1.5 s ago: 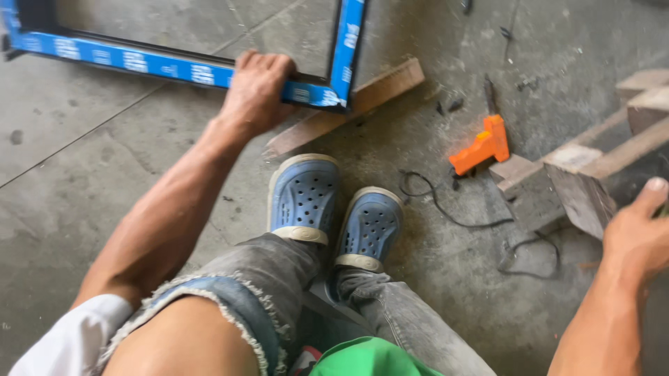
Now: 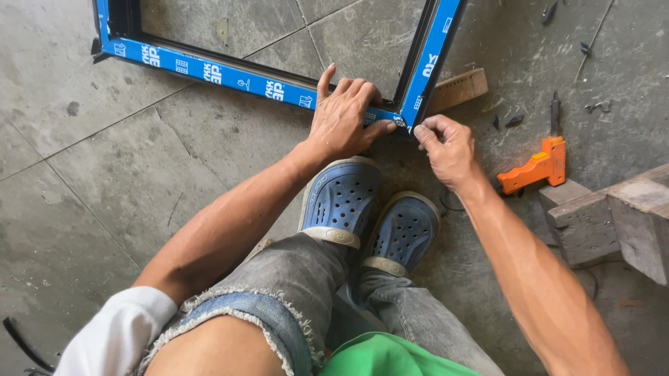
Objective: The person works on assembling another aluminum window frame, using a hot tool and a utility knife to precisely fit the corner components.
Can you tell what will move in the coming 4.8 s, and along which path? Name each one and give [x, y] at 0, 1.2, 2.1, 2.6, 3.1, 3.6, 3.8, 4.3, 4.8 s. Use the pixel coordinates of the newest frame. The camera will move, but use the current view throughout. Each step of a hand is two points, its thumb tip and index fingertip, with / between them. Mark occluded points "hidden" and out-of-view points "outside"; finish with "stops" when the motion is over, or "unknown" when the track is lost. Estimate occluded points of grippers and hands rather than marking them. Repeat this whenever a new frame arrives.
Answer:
black aluminum window frame with blue tape: [251, 82] [290, 76] [264, 77] [278, 80] stops
orange soldering gun: [544, 164] [544, 164] [544, 164] [544, 164] [544, 164] [544, 164] [551, 158] [490, 200] [460, 203]
left hand: [398, 129]/[376, 108] [136, 56]/[161, 66] [143, 56]/[148, 57] [359, 228]/[365, 223] [339, 119]/[338, 121] [392, 135]/[383, 134] [409, 135]/[395, 138] [430, 133]/[414, 130] [436, 133]/[416, 130]
right hand: [419, 134]/[419, 141] [419, 127]/[421, 137] [413, 156]/[412, 161] [429, 154]/[433, 146] [407, 128]/[409, 133] [524, 168]/[574, 183] [529, 161]/[585, 186] [475, 212]/[499, 201] [463, 214]/[467, 207]

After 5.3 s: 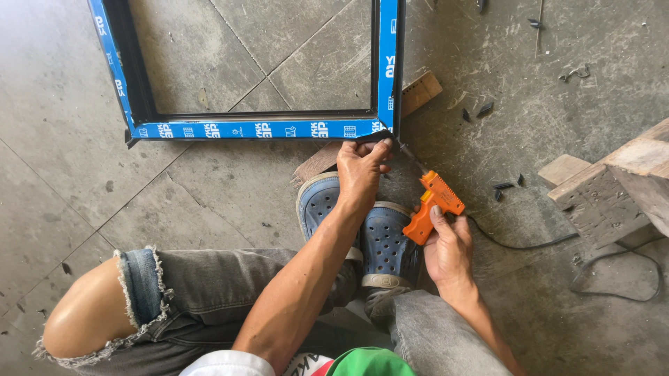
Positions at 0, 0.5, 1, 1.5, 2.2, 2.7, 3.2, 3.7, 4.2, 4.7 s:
left hand: [392, 145]/[376, 145] [392, 146]/[377, 145] [393, 146]/[375, 145] [391, 147]/[374, 146] [412, 114]/[423, 113] [410, 125]/[423, 112] [412, 131]/[408, 126] [386, 161]/[372, 157] [388, 148]/[365, 146] [388, 149]/[365, 146]

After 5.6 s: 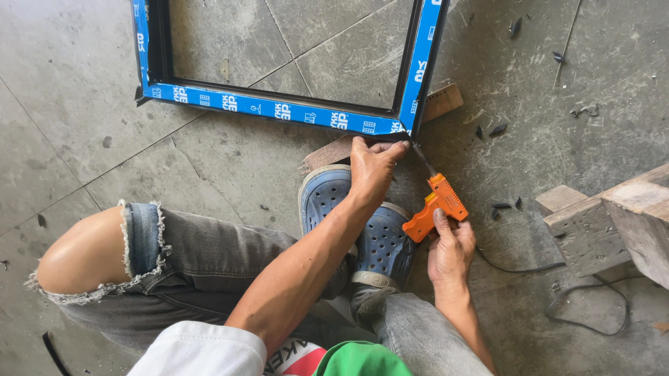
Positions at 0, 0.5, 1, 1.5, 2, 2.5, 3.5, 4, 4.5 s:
orange soldering gun: [440, 204] [442, 202] [487, 198] [492, 197] [492, 197] [492, 197] [511, 202] [455, 208] [447, 211]
right hand: [436, 212]/[447, 205] [440, 212]/[452, 205] [476, 206]/[515, 211] [420, 139]/[418, 141] [425, 139]/[422, 143] [424, 141]/[423, 144] [485, 209]/[521, 210] [443, 223]/[465, 209] [433, 228]/[458, 214]

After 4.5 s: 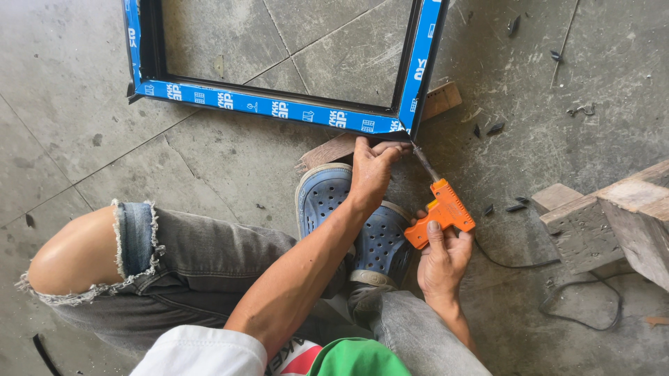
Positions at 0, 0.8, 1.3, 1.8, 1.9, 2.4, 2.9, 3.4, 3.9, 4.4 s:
orange soldering gun: [445, 210] [445, 209] [446, 208] [446, 209] [447, 209] [446, 210] [481, 220] [443, 200] [417, 187] [415, 187]
left hand: [402, 156]/[387, 139] [402, 156]/[386, 140] [402, 157]/[386, 142] [401, 157]/[386, 141] [402, 157]/[387, 141] [404, 156]/[386, 141] [415, 145]/[384, 145] [404, 153]/[382, 146] [389, 153]/[385, 146] [390, 152]/[387, 146]
right hand: [431, 227]/[456, 213] [433, 226]/[458, 212] [433, 225]/[458, 215] [433, 225]/[457, 216] [432, 225]/[457, 217] [431, 226]/[455, 219] [461, 234]/[496, 233] [430, 221]/[459, 212] [410, 209]/[429, 194] [410, 209]/[426, 193]

